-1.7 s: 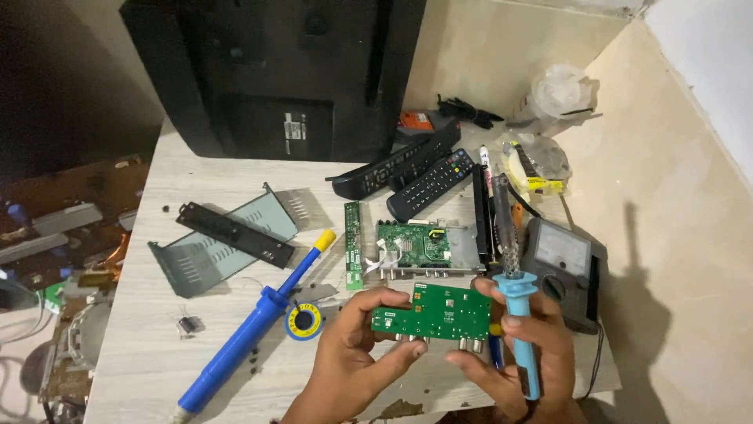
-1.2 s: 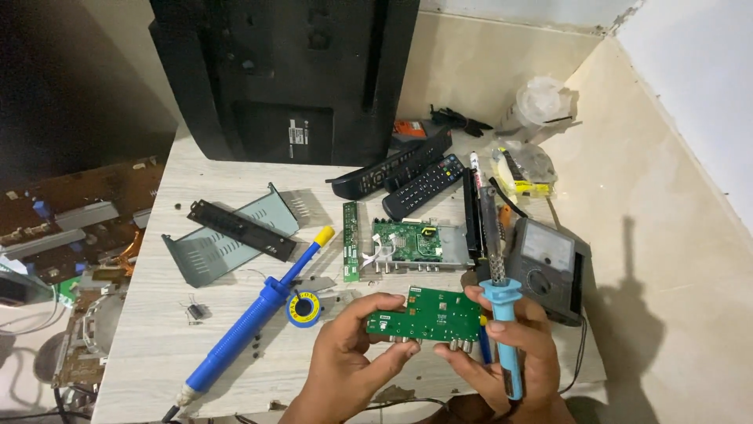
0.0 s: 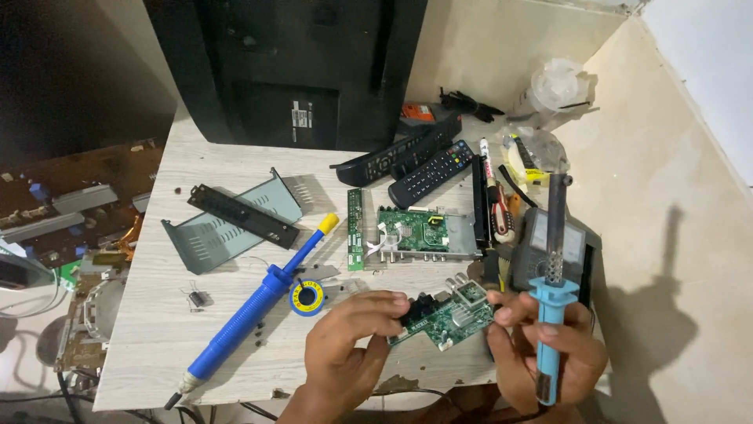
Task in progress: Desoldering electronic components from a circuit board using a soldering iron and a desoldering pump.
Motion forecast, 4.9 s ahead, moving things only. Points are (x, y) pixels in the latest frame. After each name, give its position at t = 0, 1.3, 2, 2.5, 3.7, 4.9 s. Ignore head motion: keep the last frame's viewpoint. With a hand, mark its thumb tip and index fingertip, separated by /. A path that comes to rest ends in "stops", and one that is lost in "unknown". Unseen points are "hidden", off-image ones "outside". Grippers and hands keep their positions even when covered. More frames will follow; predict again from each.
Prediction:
small green L-shaped circuit board: (447, 316) (398, 338) (401, 340) (390, 334) stops
light blue soldering iron: (552, 294) (561, 335) (484, 349) (480, 346) (462, 359) (451, 353)
blue and yellow solder wire spool: (307, 297) (307, 297) (307, 297) hidden (320, 317) (335, 323)
left hand: (392, 334)/(395, 330) (355, 346)/(360, 310) (360, 329)/(367, 305) (320, 307)/(335, 291) (339, 322)/(333, 314) (345, 331)/(343, 317)
right hand: (495, 330)/(549, 329) (582, 373)/(585, 344) (505, 361)/(500, 348) (501, 361)/(497, 348) (480, 366)/(480, 357) (467, 363)/(468, 353)

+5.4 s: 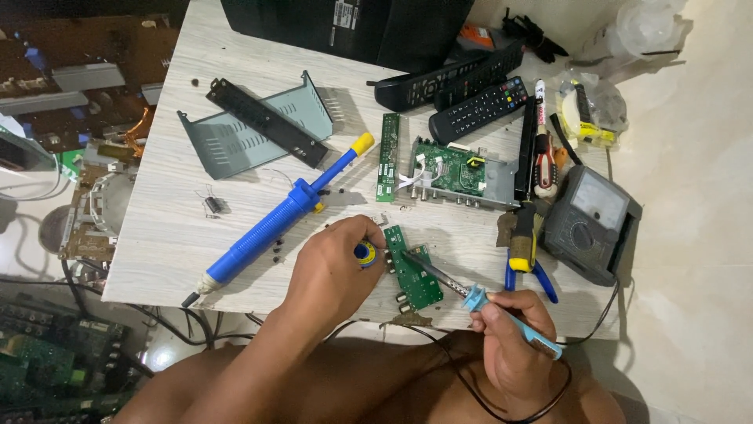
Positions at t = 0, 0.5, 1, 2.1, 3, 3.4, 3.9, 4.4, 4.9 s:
light blue soldering iron: (475, 299) (475, 300) (475, 300) (478, 307) (478, 306) (478, 305) (510, 301) (511, 298) (552, 280)
blue and yellow solder wire spool: (364, 253) (365, 255) (361, 251) (371, 263) (369, 261) (349, 234) (343, 242) stops
blue desoldering pump with yellow cap: (275, 224) (275, 224) (275, 224) (275, 224) (275, 224) (275, 224) (275, 224) (287, 219) (271, 162)
left hand: (376, 263)/(376, 249) (375, 264)/(377, 251) (374, 260)/(372, 246) (379, 276)/(381, 257) (376, 272)/(380, 252) (348, 252)/(359, 211) (432, 321)/(404, 230) (323, 215)/(322, 172) (296, 193)/(270, 156)
right hand: (493, 312)/(494, 302) (490, 313)/(492, 303) (491, 312)/(491, 302) (495, 316)/(498, 308) (495, 317)/(498, 311) (495, 315)/(499, 307) (527, 314)/(533, 308) (526, 316)/(528, 315) (580, 294)/(574, 296)

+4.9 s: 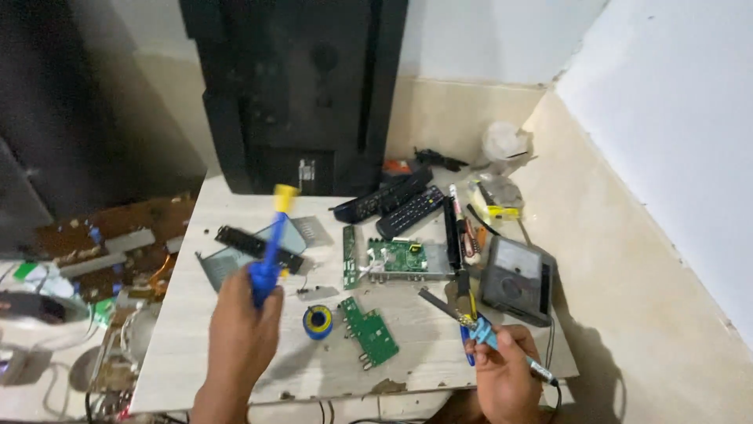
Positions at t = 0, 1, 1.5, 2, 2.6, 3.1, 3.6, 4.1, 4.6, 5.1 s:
light blue soldering iron: (481, 331) (491, 342) (424, 373) (438, 360) (425, 361) (421, 360) stops
blue desoldering pump with yellow cap: (262, 280) (369, 413) outside (291, 308) (309, 296) (311, 295) (313, 294) (317, 294) (324, 294) (327, 294)
left hand: (278, 293)/(260, 272) outside/(377, 410) outside/(407, 417) (287, 309)/(307, 283) (301, 299)/(303, 263) (305, 297)/(306, 263) (309, 296)/(310, 261) (313, 297)/(313, 261) (328, 296)/(322, 261) (333, 299)/(329, 263)
right hand: (504, 338)/(500, 340) (526, 355)/(507, 348) (454, 383)/(439, 372) (451, 367)/(451, 359) (440, 365)/(439, 360) (436, 367)/(436, 361) (434, 369)/(435, 365) stops

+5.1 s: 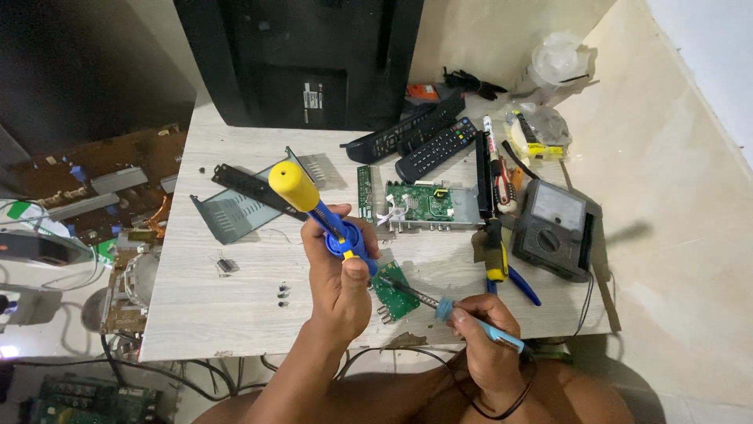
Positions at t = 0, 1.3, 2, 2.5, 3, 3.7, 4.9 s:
light blue soldering iron: (445, 310) (454, 305) (507, 295) (498, 288) (475, 301) (501, 303) (434, 304)
blue desoldering pump with yellow cap: (342, 239) (367, 248) (401, 369) (395, 349) (311, 257) (271, 221) (308, 222)
left hand: (353, 255)/(345, 206) (380, 264)/(378, 218) outside/(402, 363) (409, 410)/(392, 351) (321, 272)/(298, 247) (272, 242)/(281, 182) (319, 235)/(311, 188)
right hand: (461, 314)/(456, 312) (470, 311)/(466, 311) (541, 305)/(529, 298) (528, 305)/(517, 295) (490, 315)/(493, 305) (527, 320)/(527, 309) (450, 311)/(450, 307)

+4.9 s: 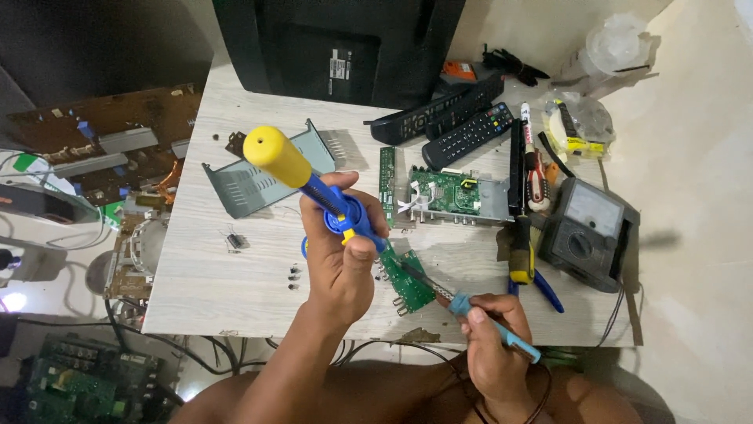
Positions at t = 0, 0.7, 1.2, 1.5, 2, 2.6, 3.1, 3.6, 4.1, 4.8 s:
light blue soldering iron: (460, 305) (458, 304) (457, 305) (457, 303) (456, 304) (457, 305) (457, 305) (555, 314) (535, 325) (500, 317)
blue desoldering pump with yellow cap: (345, 216) (359, 224) (365, 229) (371, 229) (377, 231) (382, 231) (392, 232) (336, 239) (427, 388) (358, 264)
left hand: (359, 233)/(349, 176) (381, 244)/(365, 182) (386, 248)/(372, 186) (395, 251)/(378, 187) (401, 252)/(383, 189) (408, 250)/(390, 191) (422, 252)/(402, 195) (355, 260)/(351, 197) (443, 407)/(428, 370) (380, 270)/(362, 250)
right hand: (477, 315)/(478, 310) (475, 315)/(473, 308) (474, 315)/(471, 308) (472, 315)/(470, 307) (471, 314)/(469, 308) (472, 315)/(470, 308) (472, 314)/(468, 309) (584, 343)/(585, 326) (574, 346)/(563, 325) (515, 337)/(515, 318)

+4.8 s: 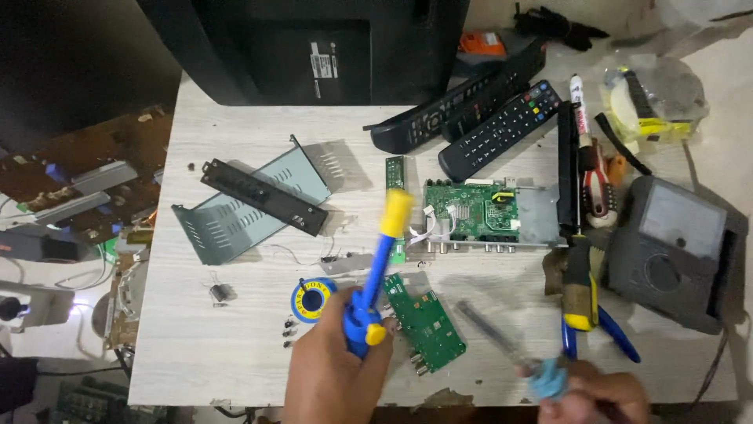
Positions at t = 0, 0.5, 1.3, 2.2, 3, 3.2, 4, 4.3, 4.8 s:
light blue soldering iron: (546, 379) (520, 385) (517, 387) (525, 383) (506, 380) stops
blue and yellow solder wire spool: (313, 300) (313, 300) (313, 300) (337, 335) (373, 360) (375, 361) stops
blue desoldering pump with yellow cap: (361, 326) (372, 311) (379, 314) (307, 319) (348, 333) (352, 335) (358, 335) stops
left hand: (388, 334)/(366, 305) (389, 328)/(365, 298) (396, 338)/(371, 304) (341, 372)/(320, 307) (377, 404)/(357, 327) (379, 407)/(361, 328) (384, 409)/(365, 324) stops
right hand: (567, 407)/(567, 383) (542, 408)/(542, 383) (535, 404)/(542, 398) (548, 399)/(551, 393) (530, 392)/(535, 387) (528, 394)/(532, 388) stops

